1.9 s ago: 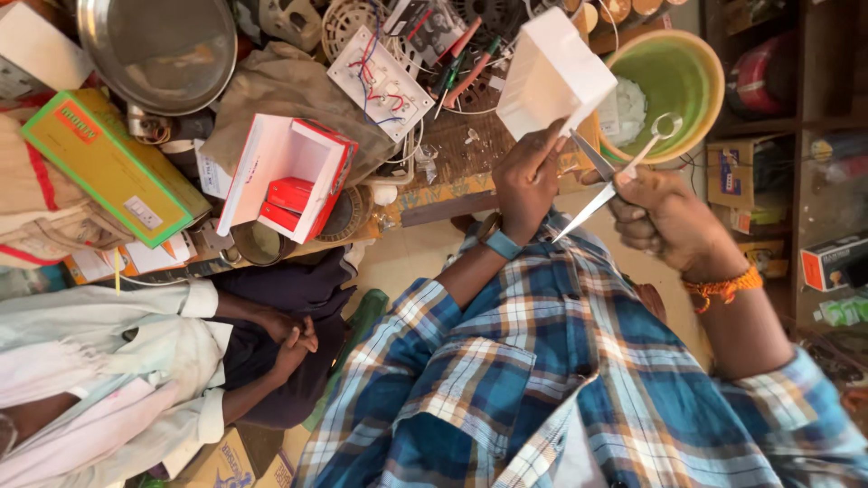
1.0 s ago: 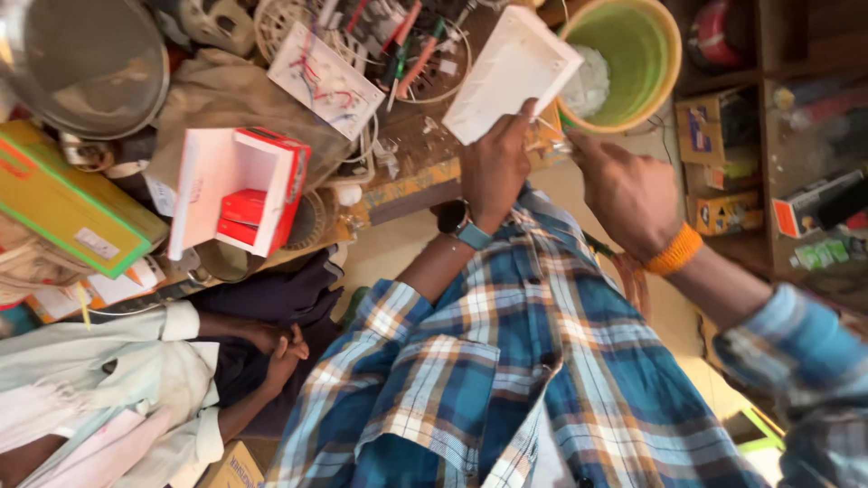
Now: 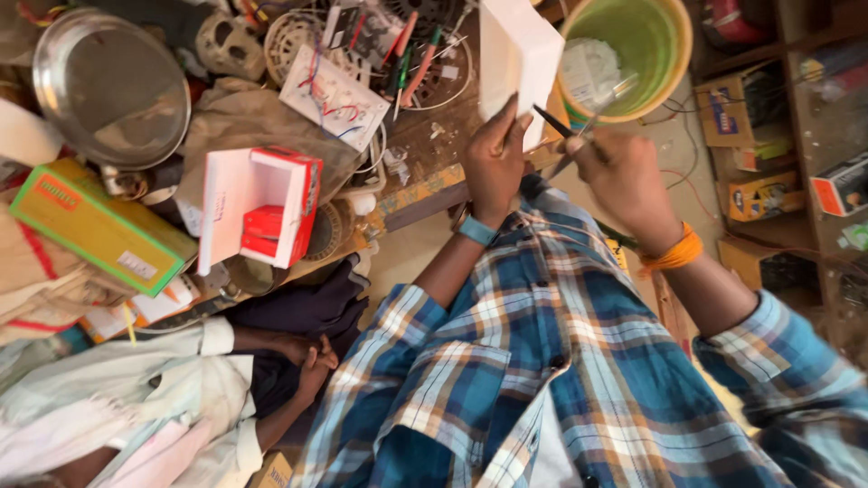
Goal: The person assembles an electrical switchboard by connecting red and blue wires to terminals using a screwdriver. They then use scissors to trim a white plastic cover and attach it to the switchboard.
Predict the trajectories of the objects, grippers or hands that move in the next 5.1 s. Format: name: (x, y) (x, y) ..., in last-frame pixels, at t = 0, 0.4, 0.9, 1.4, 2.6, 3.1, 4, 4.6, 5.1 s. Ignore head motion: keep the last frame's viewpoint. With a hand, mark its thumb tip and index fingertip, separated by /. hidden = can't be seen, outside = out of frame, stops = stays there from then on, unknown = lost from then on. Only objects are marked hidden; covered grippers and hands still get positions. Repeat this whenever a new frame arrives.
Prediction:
white plastic switchboard base box: (518, 65) (557, 63) (600, 6) (563, 12) (434, 176) (469, 153) (457, 138) (476, 127) (470, 136)
white switch and socket plate with red and blue wires: (334, 98) (334, 98) (334, 98) (334, 98) (334, 98) (334, 98) (360, 79) (421, 13) (598, 76)
steel scissors: (576, 140) (587, 183) (589, 184) (598, 153) (484, 97) stops
left hand: (524, 120)/(522, 91) (533, 135)/(533, 113) (558, 97)/(560, 86) (527, 100)/(531, 84) (431, 174)/(429, 164) (423, 142)/(422, 149) (357, 52)/(349, 43) (455, 144)/(447, 132) (458, 151)/(439, 137)
right hand: (575, 145)/(573, 153) (606, 162)/(610, 190) (604, 165)/(618, 205) (600, 161)/(595, 176) (504, 176)/(464, 138) (499, 143)/(482, 100) outside/(308, 4) outside (509, 110)/(506, 106)

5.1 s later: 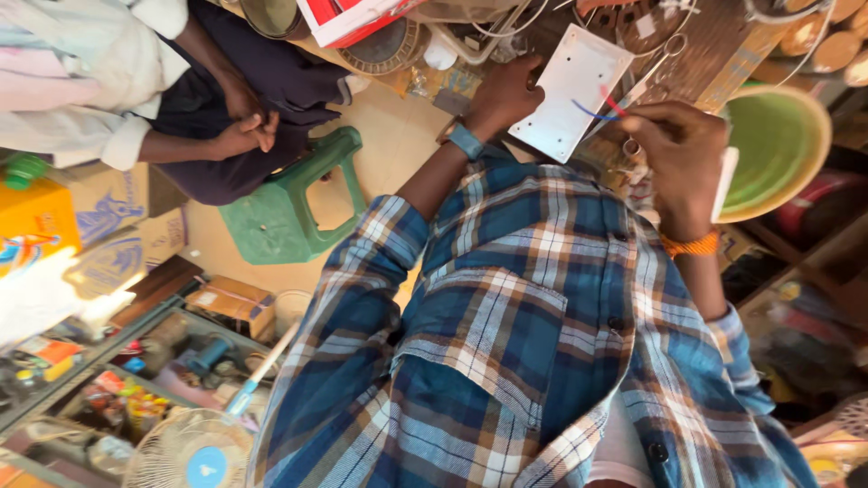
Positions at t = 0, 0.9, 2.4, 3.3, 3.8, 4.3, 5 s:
white plastic switchboard base box: (570, 92) (548, 111) (558, 116) (556, 113) (558, 113) (572, 112) (578, 108)
white switch and socket plate with red and blue wires: (724, 183) (650, 116) (661, 116) (665, 112) (666, 119) (670, 124) (673, 129)
left hand: (545, 90)/(544, 58) (517, 113)/(521, 84) (521, 112)/(528, 81) (520, 115)/(518, 80) (520, 122)/(524, 89) (535, 126)/(530, 88) (517, 124)/(517, 116)
right hand: (631, 121)/(633, 114) (544, 120)/(539, 114) (561, 118)/(559, 112) (545, 118)/(546, 113) (543, 130)/(545, 128) (547, 136)/(546, 133) (554, 123)/(559, 104)

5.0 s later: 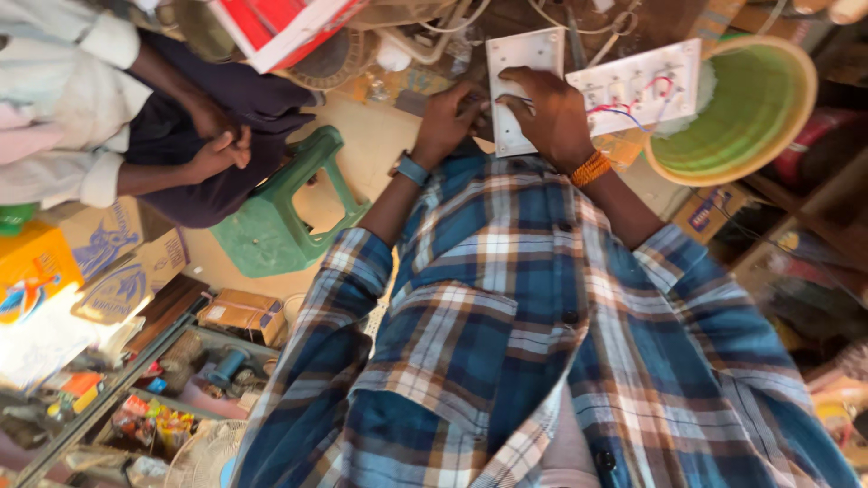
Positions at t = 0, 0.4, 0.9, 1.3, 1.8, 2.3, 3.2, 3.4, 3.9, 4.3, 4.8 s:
white plastic switchboard base box: (526, 88) (495, 77) (495, 77) (495, 77) (495, 77) (508, 112) (497, 71) (496, 58) (468, 61) (511, 113) (493, 113)
white switch and socket plate with red and blue wires: (637, 88) (621, 91) (588, 55) (541, 47) (551, 35) (523, 35) (495, 45) (498, 36) (470, 54) (512, 106) (505, 107)
left hand: (485, 102)/(485, 94) (466, 86)/(464, 83) (464, 74)/(482, 47) (446, 54)/(451, 30) (437, 62)/(415, 44) (499, 53)/(477, 29) (503, 62)/(455, 0) (518, 76)/(468, 2) (455, 113)/(458, 12) (488, 137)/(526, 74) (481, 146)/(508, 59)
right hand: (520, 98)/(522, 78) (668, 92)/(695, 66) (619, 99)/(611, 75) (553, 93)/(553, 59) (594, 2)/outside outside outside (530, 7)/outside (540, 47)/(544, 29) (528, 150)/(533, 72) (534, 152)/(558, 81)

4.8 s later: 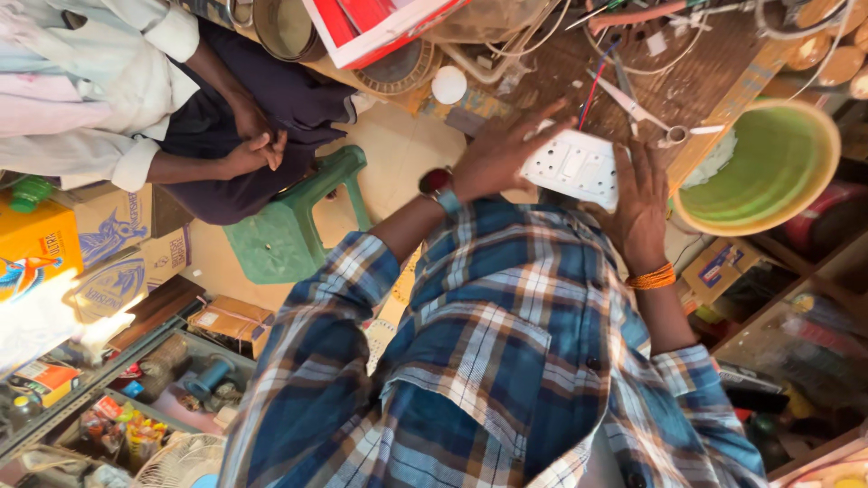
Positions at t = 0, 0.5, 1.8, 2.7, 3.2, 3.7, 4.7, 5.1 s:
white plastic switchboard base box: (572, 172) (561, 167) (564, 164) (572, 153) stops
steel scissors: (636, 111) (636, 111) (636, 111) (636, 111) (636, 111) (625, 105) (659, 234) (616, 174)
small clear plastic packet of screws: hidden hidden hidden (480, 138) (502, 104) (532, 122) (606, 100) (609, 106)
left hand: (530, 197)/(573, 119) (522, 198)/(549, 121) (529, 192)/(550, 107) (495, 149)/(495, 119) (511, 107)/(518, 94) (524, 127)/(538, 118) (602, 102)/(611, 84) (615, 108)/(613, 98)
right hand: (582, 208)/(618, 145) (591, 210)/(629, 145) (592, 206)/(626, 142) (524, 56)/(539, 48) (523, 111)/(530, 99) (656, 142)/(663, 133) (610, 240)/(614, 225) (564, 228)/(564, 181)

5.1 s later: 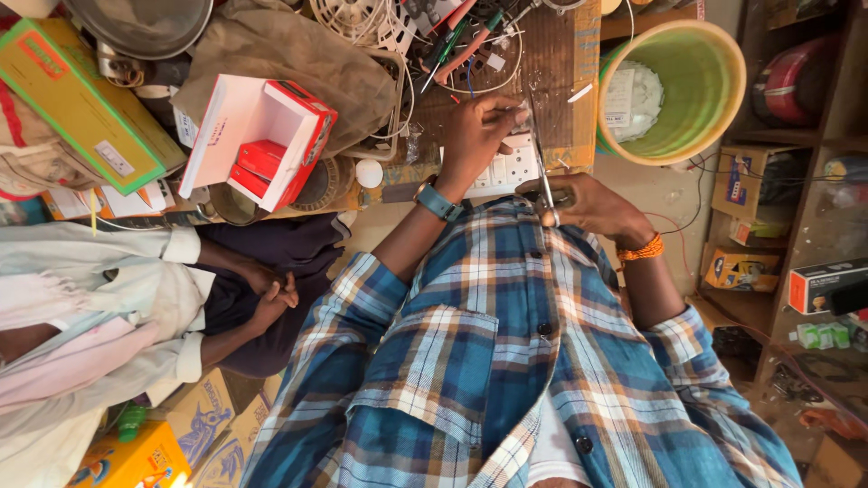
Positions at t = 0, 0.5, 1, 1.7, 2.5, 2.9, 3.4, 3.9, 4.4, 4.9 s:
steel scissors: (540, 163) (536, 165) (543, 156) (540, 81) (529, 75) stops
small clear plastic packet of screws: (519, 115) (505, 135) (515, 126) (457, 113) (458, 115) (503, 100) (509, 97) (509, 96) (498, 101) (502, 99)
left hand: (523, 114)/(520, 108) (508, 126)/(506, 124) (518, 122)/(513, 120) (450, 117)/(450, 99) (456, 120)/(459, 101) (505, 90)/(507, 86) (509, 91)/(510, 80) (511, 80)/(506, 84) (500, 98)/(500, 92) (506, 84)/(501, 93)
right hand: (537, 227)/(522, 190) (551, 221)/(545, 208) (553, 220)/(541, 188) (559, 116)/(550, 110) (682, 118)/(681, 115) (639, 164)/(641, 163) (572, 113)/(563, 109) (520, 89)/(508, 86) (508, 103)/(499, 94) (511, 95)/(502, 92)

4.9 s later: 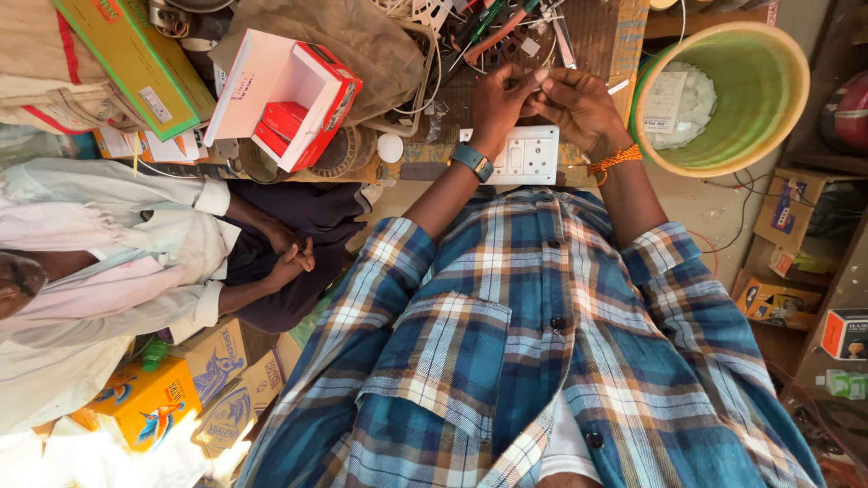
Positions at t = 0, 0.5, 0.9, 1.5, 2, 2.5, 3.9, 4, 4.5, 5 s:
white plastic switchboard base box: (515, 157) (515, 157) (515, 157) (515, 157) (520, 150) (533, 150) (515, 150) (511, 151) (532, 144) (536, 141)
white switch and socket plate with red and blue wires: (515, 156) (515, 156) (515, 156) (515, 156) (523, 148) (537, 147) (535, 146) (530, 147) (537, 142) (541, 138)
small clear plastic packet of screws: (538, 85) (545, 92) (525, 86) (459, 130) (449, 116) (449, 116) (449, 116) (449, 116) hidden hidden
green-handled screwdriver: (483, 23) (483, 23) (483, 23) hidden hidden hidden hidden hidden (475, 16) (493, 46)
left hand: (545, 69)/(540, 79) (545, 84)/(545, 82) (524, 83)/(523, 80) (469, 133)/(459, 115) (519, 191)/(492, 111) (532, 193)/(514, 115) (541, 191)/(521, 109) stops
right hand: (550, 82)/(542, 78) (564, 86)/(557, 80) (560, 80)/(561, 58) (638, 49)/(636, 44) (642, 63)/(634, 54) (635, 94)/(629, 92) (511, 125)/(511, 117) (513, 123)/(513, 117) (531, 43)/(532, 39) outside

